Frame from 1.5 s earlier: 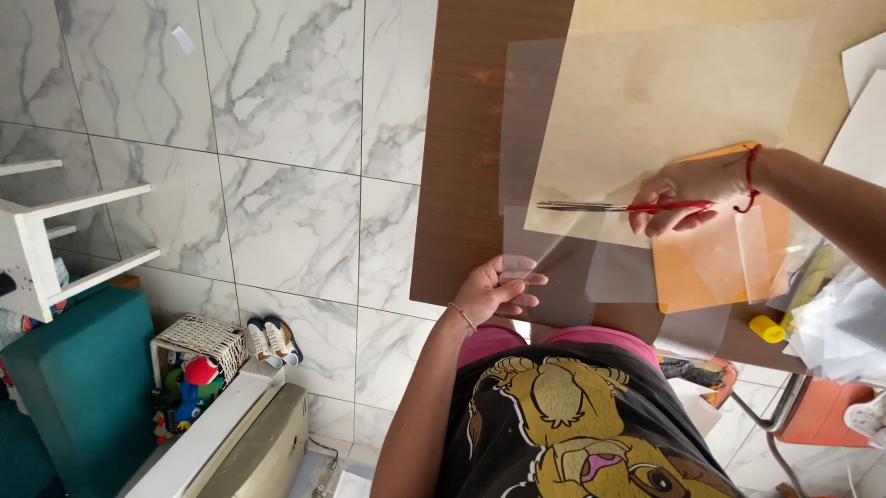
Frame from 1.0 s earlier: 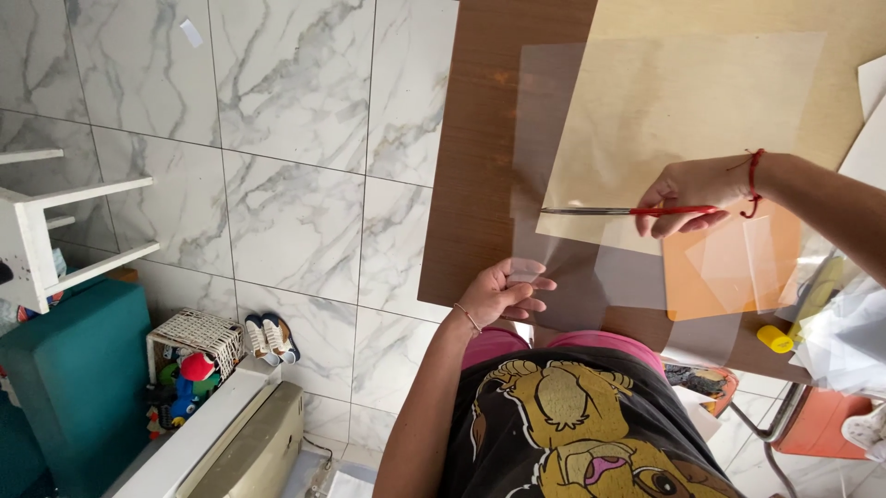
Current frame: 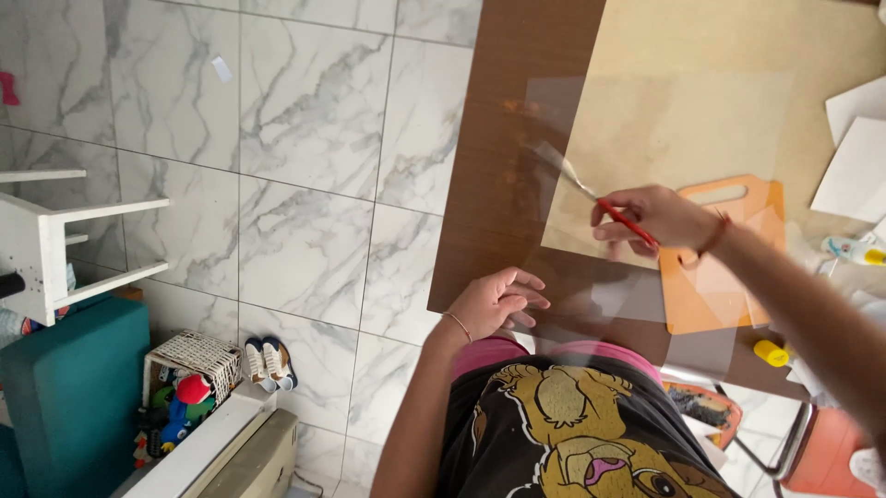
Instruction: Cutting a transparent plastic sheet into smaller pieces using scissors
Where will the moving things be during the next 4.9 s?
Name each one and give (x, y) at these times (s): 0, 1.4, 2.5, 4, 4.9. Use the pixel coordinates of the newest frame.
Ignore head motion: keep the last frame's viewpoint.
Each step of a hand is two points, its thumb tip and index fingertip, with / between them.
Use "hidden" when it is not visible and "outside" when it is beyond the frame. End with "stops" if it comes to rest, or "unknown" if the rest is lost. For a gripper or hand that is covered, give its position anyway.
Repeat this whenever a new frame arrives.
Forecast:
red-handled scissors: (598, 201) (779, 496) (747, 446) (802, 341) (634, 144)
small transparent plastic square: (556, 302) (754, 379) (742, 357) (678, 341) (570, 162)
left hand: (524, 300)/(541, 285) (692, 444)/(695, 418) (687, 423)/(689, 397) (652, 337)/(651, 324) (505, 183)/(512, 168)
right hand: (603, 235)/(596, 226) outside/(700, 463) (700, 494)/(693, 443) (730, 377)/(742, 353) (600, 169)/(622, 164)

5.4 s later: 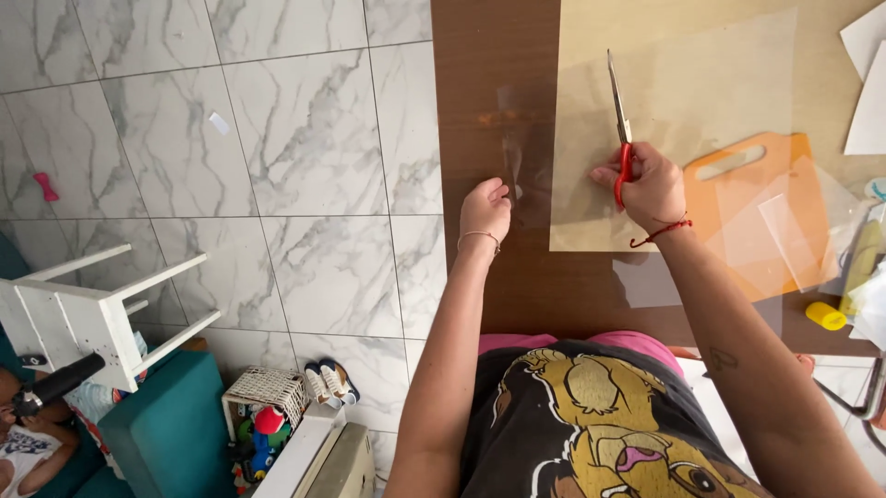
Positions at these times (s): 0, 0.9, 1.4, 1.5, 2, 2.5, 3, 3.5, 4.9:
red-handled scissors: (626, 140) (670, 148) (668, 147) (669, 147) (645, 150) (629, 149) (628, 148) (670, 259) (628, 261)
small transparent plastic square: (561, 166) (599, 171) (597, 162) (599, 161) (571, 177) (563, 180) (560, 177) (558, 176) (560, 169)
left hand: (507, 200)/(500, 179) (504, 144)/(490, 110) (525, 110)/(527, 74) (544, 118)/(530, 83) (528, 223)/(530, 183) (536, 216)/(527, 194) (547, 212)/(536, 188) stops
right hand: (595, 172)/(616, 159) (629, 177)/(649, 168) (629, 175)/(649, 166) (628, 177)/(649, 167) (610, 179)/(632, 168) (598, 181)/(618, 171) (595, 182)/(613, 169) (651, 275)/(652, 288) (633, 274)/(609, 280)

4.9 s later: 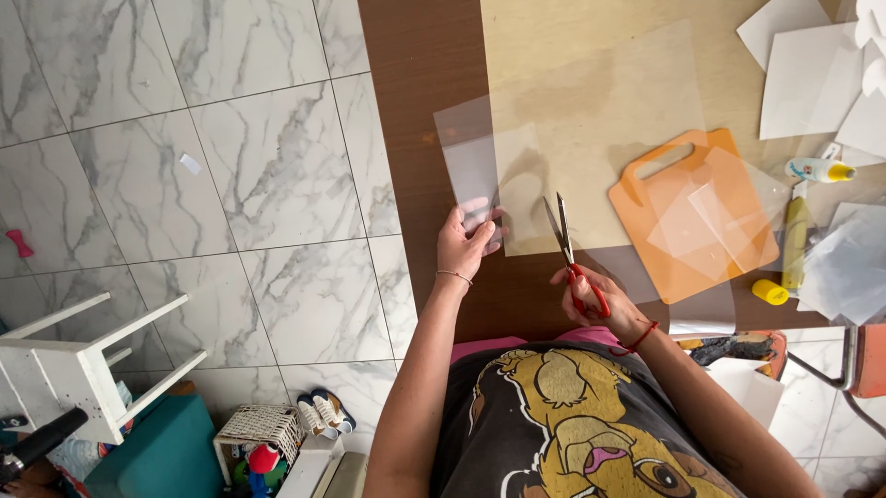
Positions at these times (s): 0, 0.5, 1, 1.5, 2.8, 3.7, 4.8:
red-handled scissors: (570, 263) (570, 265) (568, 241) (564, 217) (536, 168) (643, 304) (629, 311)
large transparent plastic sheet: (584, 149) (584, 149) (587, 151) (580, 146) (571, 142) (616, 146) (616, 146)
small transparent plastic square: (498, 183) (498, 182) (498, 189) (494, 188) (475, 196) (512, 320) (536, 353)
left hand: (492, 223)/(481, 205) (491, 223)/(481, 204) (494, 227)/(484, 209) (492, 226)/(482, 207) (477, 240)/(469, 210) (455, 326)/(479, 307) (496, 346)/(518, 330)
right hand: (574, 274)/(557, 282) (558, 286)/(557, 283) (552, 271)/(552, 266) (544, 248)/(549, 246) (517, 193)/(519, 188) (649, 357)/(628, 320) (628, 347)/(620, 337)

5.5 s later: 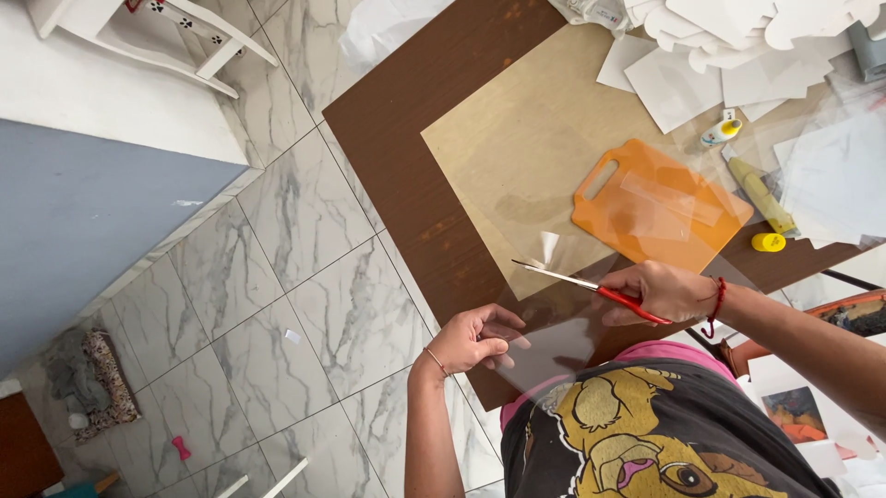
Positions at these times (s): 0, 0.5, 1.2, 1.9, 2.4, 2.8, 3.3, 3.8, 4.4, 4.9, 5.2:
red-handled scissors: (597, 288) (599, 287) (604, 289) (592, 269) (661, 230) (693, 216) (692, 212) (694, 216) (705, 205) (568, 256) (560, 255)
large transparent plastic sheet: (558, 180) (558, 180) (558, 180) (558, 180) (558, 180) (558, 180) (553, 190) (575, 186) (522, 208) (513, 227) (515, 229)
small transparent plastic square: (537, 339) (543, 337) (548, 334) (563, 330) (600, 248) (636, 226) (631, 222) (637, 221) (639, 201) (524, 277) (520, 277)
left hand: (504, 348)/(521, 325) (510, 343)/(524, 321) (511, 341)/(526, 320) (522, 342)/(536, 319) (577, 285)/(561, 260) (563, 287)/(536, 279) (577, 282)/(532, 272) (568, 268)/(543, 267) (505, 288)/(499, 271) (481, 294)/(501, 285) (508, 301)/(503, 292)
right hand: (611, 315)/(594, 301) (608, 312)/(597, 305) (611, 310)/(594, 299) (600, 296)/(580, 280) (628, 262)/(642, 246) (675, 242)/(687, 231) (674, 238)/(684, 228) (667, 241)/(681, 232) (662, 226)/(682, 225) (556, 284)/(567, 274) (547, 282)/(559, 271)

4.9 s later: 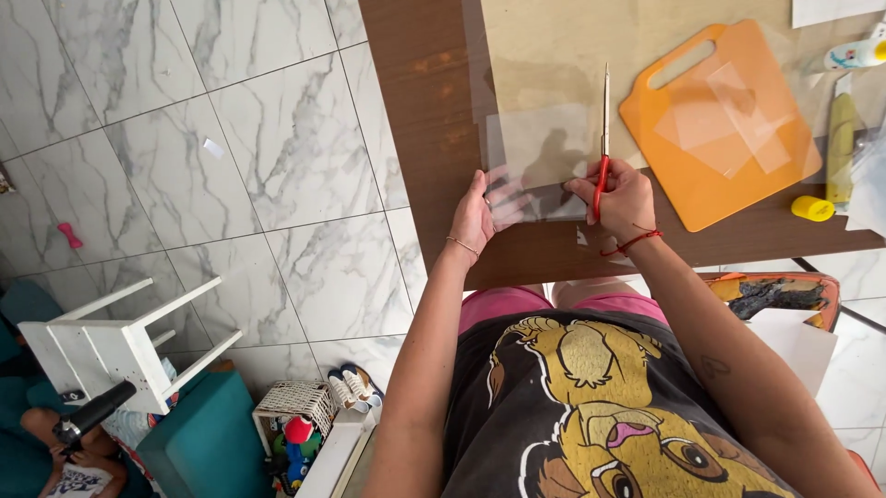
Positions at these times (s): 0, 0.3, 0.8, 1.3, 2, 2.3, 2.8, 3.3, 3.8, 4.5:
red-handled scissors: (605, 154) (595, 149) (625, 247) (583, 258) (587, 260) (592, 229) (598, 209) (596, 183) (595, 157) (611, 99)
large transparent plastic sheet: (554, 90) (548, 94) (551, 85) (556, 76) (559, 76) (571, 89) (576, 86) (570, 58) (563, 48) (544, 38)
small transparent plastic square: (540, 163) (532, 160) (525, 155) (531, 157) (528, 156) (536, 169) (539, 173) (537, 163) (532, 172) (523, 175)
left hand: (481, 168)/(505, 164) (504, 186)/(500, 172) (501, 185)/(498, 171) (508, 184)/(505, 167) (507, 183)/(503, 172) (515, 194)/(511, 179) (517, 193)/(513, 177) (515, 189)/(515, 169) (504, 193)/(506, 172) (488, 192)/(493, 177)
right hand: (575, 185)/(591, 176) (566, 179)/(583, 169) (614, 265)/(605, 273) (580, 270)/(557, 277) (562, 281)/(566, 280) (567, 257)/(567, 251) (571, 234)/(575, 234) (571, 211)/(576, 212) (575, 183)/(582, 189) (628, 127)/(633, 130)

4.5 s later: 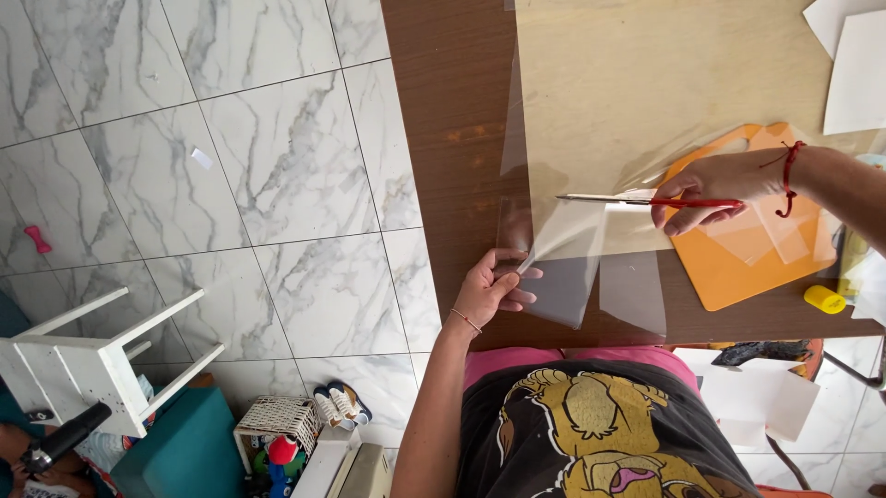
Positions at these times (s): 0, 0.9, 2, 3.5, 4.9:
red-handled scissors: (651, 202) (613, 195) (632, 119) (632, 99) (629, 106)
large transparent plastic sheet: (595, 152) (589, 146) (584, 129) (584, 129) (583, 122)
small transparent plastic square: (554, 260) (550, 260) (539, 142) (553, 125) (550, 135)
left hand: (518, 274)/(522, 258) (521, 277)/(526, 259) (510, 182)/(501, 170) (511, 162)/(491, 130) (500, 161)/(504, 161)
right hand: (668, 234)/(671, 234) (635, 222)/(635, 225) (587, 158)/(610, 143) (594, 135)/(606, 125) (600, 144)/(613, 132)

